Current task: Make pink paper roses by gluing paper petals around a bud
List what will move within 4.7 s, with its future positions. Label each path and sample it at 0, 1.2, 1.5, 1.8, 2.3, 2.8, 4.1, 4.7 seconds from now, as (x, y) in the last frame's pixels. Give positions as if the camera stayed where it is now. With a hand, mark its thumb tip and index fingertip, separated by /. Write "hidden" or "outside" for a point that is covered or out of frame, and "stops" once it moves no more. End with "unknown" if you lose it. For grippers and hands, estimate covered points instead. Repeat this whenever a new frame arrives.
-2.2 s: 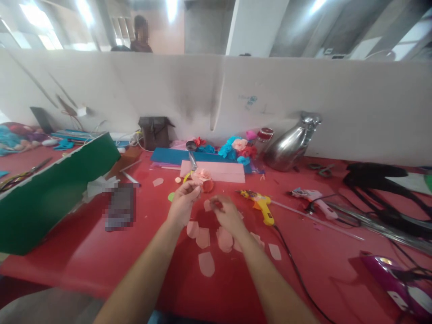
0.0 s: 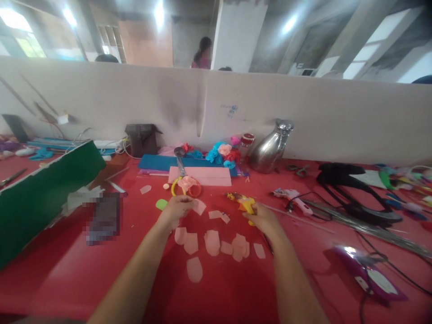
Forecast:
pink paper rose on a stem: (188, 184) (192, 190) (192, 189) (192, 188) (192, 189) (192, 189) (190, 187) (200, 192)
yellow hot glue gun: (246, 204) (225, 211) (221, 213) (217, 214) (217, 213) (218, 212) (246, 200) (250, 205)
pink paper petal: (199, 207) (193, 214) (193, 213) (192, 213) (192, 214) (192, 214) (195, 209) (197, 205)
left hand: (199, 202)/(195, 206) (193, 210)/(194, 212) (192, 210)/(194, 212) (191, 210)/(195, 214) (194, 212)/(196, 215) (195, 211)/(196, 215) (194, 205)/(195, 205) (197, 206)/(202, 207)
right hand: (246, 212)/(250, 210) (221, 217)/(222, 219) unknown

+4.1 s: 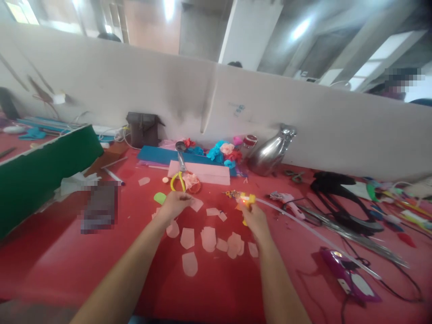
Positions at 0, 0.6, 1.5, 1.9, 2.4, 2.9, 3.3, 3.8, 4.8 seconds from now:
pink paper rose on a stem: (191, 182) (202, 188) (190, 193) (188, 185) (191, 187) (193, 189) (194, 189) (197, 188) (198, 189)
pink paper petal: (196, 204) (199, 201) (222, 187) (217, 186) (213, 188) (211, 188) stops
left hand: (194, 201)/(195, 201) (198, 202)/(202, 203) (197, 195)/(196, 195) (198, 191)/(199, 195) (201, 193)/(203, 191) (204, 195)/(204, 190) (203, 197)/(204, 193) (202, 195)/(203, 197) (202, 198)/(200, 202)
right hand: (241, 200)/(243, 210) (206, 204)/(200, 206) (227, 188)/(224, 193) (223, 188)/(217, 196) (217, 191)/(209, 190) (214, 192)/(206, 188) (212, 191)/(204, 188) (213, 191)/(206, 200) (206, 196)/(201, 191)

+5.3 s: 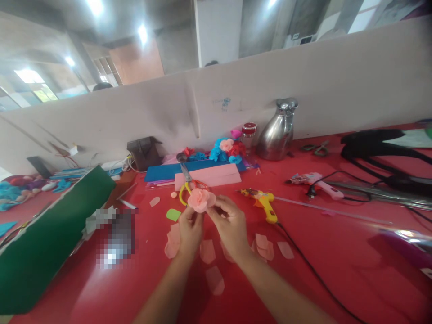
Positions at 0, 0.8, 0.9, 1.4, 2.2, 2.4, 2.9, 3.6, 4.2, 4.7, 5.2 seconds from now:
pink paper rose on a stem: (200, 200) (201, 200) (200, 199) (199, 192) (203, 199) (203, 200) (207, 205) (199, 198) (200, 198) (195, 189) (202, 194)
left hand: (204, 209)/(205, 216) (205, 210)/(208, 214) (206, 208)/(208, 210) (204, 203)/(205, 206) (212, 210)/(213, 203) (210, 211)/(212, 206) (214, 216)/(217, 211) (200, 206)/(204, 204) (201, 206)/(206, 205) (198, 202)/(201, 203) (199, 206)/(197, 215)
right hand: (208, 205)/(205, 204) (207, 207)/(206, 204) (206, 207)/(205, 205) (211, 202)/(207, 198) (209, 207)/(210, 203) (209, 208)/(210, 202) (205, 211)/(204, 207) (213, 201)/(206, 196) (215, 201)/(210, 197) (216, 199)/(215, 204) (208, 205)/(211, 202)

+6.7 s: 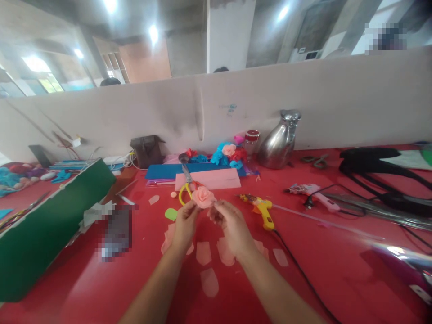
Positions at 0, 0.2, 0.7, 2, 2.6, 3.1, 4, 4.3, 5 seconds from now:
pink paper rose on a stem: (203, 197) (203, 199) (199, 192) (198, 192) (199, 193) (197, 190) (200, 191) stops
yellow hot glue gun: (262, 207) (262, 207) (262, 207) (261, 207) (262, 188) (239, 205) (234, 211) stops
right hand: (216, 202)/(213, 209) (219, 202)/(217, 213) (222, 201)/(218, 208) (263, 218)/(270, 223) (252, 208)/(253, 200) (233, 221)/(234, 225) (226, 216)/(224, 216) stops

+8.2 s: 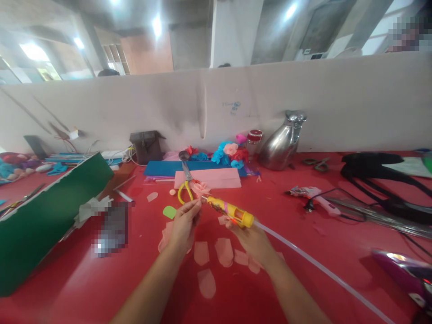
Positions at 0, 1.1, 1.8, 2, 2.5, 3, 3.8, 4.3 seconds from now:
right hand: (226, 220)/(223, 218) (223, 221)/(222, 219) (223, 220)/(223, 219) (223, 220)/(222, 218) (225, 217)/(227, 220) (224, 218)/(224, 220) (231, 228)/(226, 223) (232, 217)/(227, 218)

